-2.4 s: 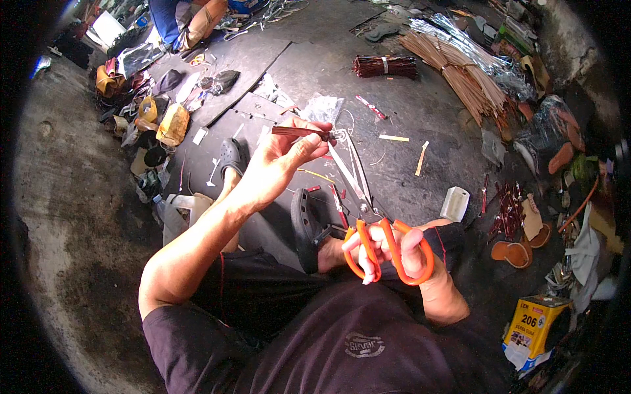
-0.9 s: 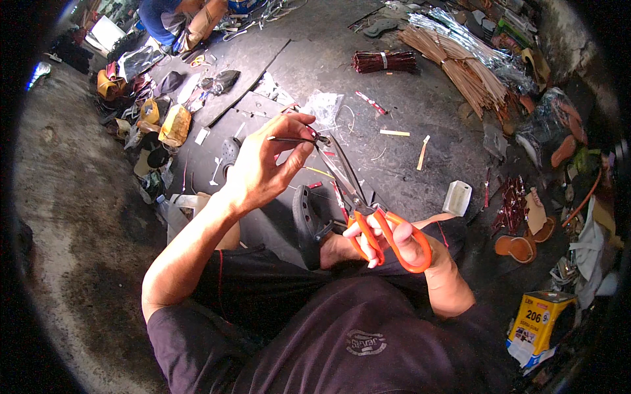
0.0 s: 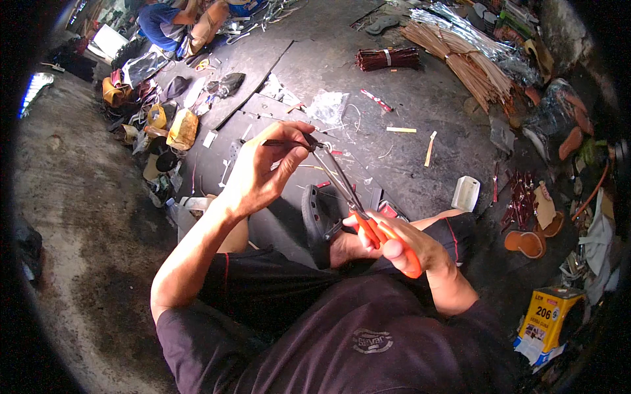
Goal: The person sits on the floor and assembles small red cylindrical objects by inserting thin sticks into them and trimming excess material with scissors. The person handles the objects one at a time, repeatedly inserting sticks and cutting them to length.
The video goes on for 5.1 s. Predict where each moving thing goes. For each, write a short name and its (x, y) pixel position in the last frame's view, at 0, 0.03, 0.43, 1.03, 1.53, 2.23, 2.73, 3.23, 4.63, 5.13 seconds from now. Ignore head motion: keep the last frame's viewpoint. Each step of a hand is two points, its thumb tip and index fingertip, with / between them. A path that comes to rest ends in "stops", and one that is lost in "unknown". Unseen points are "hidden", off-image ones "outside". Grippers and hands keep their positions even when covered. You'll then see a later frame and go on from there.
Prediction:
orange-handled scissors: (359, 211) (358, 211) (357, 206) (391, 160) (410, 161) (419, 170) (417, 183) (416, 165) (396, 168) (408, 209)
dark red strap with metal buckle: (306, 143) (305, 143) (302, 137) (322, 158) (394, 167) (395, 174) (391, 176) (390, 181) (373, 179) (380, 179)
left hand: (309, 150)/(305, 144) (308, 149)/(305, 143) (302, 145)/(299, 132) (318, 157)/(323, 157) (385, 171)/(388, 173) (392, 180)/(395, 178) (391, 179)/(392, 178) (388, 183)/(390, 178) (373, 179)/(370, 180) (375, 179)/(373, 180)
right hand: (407, 225)/(348, 234) (407, 232)/(348, 232) (408, 225)/(335, 231) (386, 171)/(395, 172) (394, 166)/(394, 170) (400, 181)/(404, 180) (399, 185)/(400, 187) (404, 172)/(405, 171) (396, 177)/(402, 173) (423, 190)/(395, 228)

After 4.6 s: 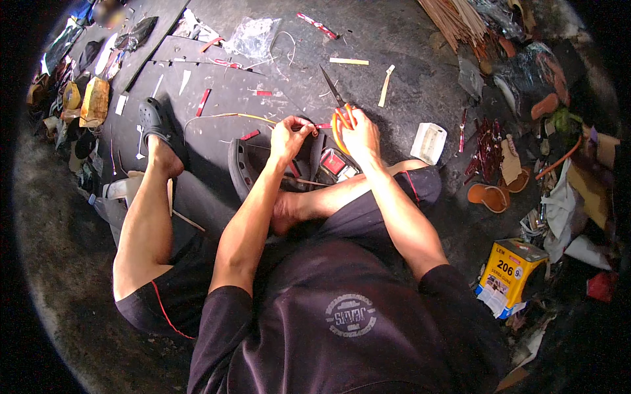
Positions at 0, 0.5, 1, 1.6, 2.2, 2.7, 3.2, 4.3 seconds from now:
orange-handled scissors: (342, 110) (359, 162) (354, 160) (353, 160) (352, 157) (358, 142) (348, 162) (382, 137)
dark red strap with metal buckle: (314, 126) (323, 126) (323, 125) (323, 126) (323, 126) (322, 128) (317, 126) (198, 127)
right hand: (343, 122)/(350, 116) (379, 143)/(345, 187) (370, 143)/(343, 189) (369, 141)/(343, 189) (366, 133)/(339, 186) (356, 105)/(348, 175) (353, 143)/(343, 188) (223, 129)/(229, 104)

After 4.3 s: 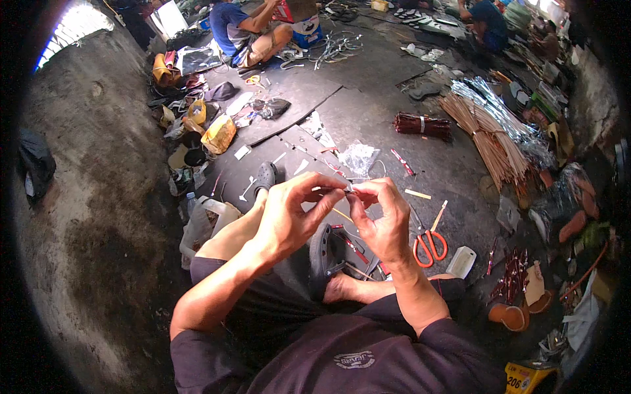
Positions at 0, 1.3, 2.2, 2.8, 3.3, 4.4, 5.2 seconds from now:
dark red strap with metal buckle: (346, 190) (340, 174) (336, 165) (332, 165) (338, 171) (345, 176) (354, 180)
left hand: (342, 196)/(340, 181) (333, 156)/(337, 158) (331, 160)/(337, 158) (323, 154)/(333, 161) (338, 178)/(339, 170) (332, 173)/(334, 164) (336, 171)/(341, 154)
right hand: (353, 197)/(361, 187) (347, 190)/(350, 179) (346, 186)/(349, 173) (343, 185)/(346, 175) (348, 183)/(350, 171) (354, 186)/(360, 179) (371, 187)/(367, 184)

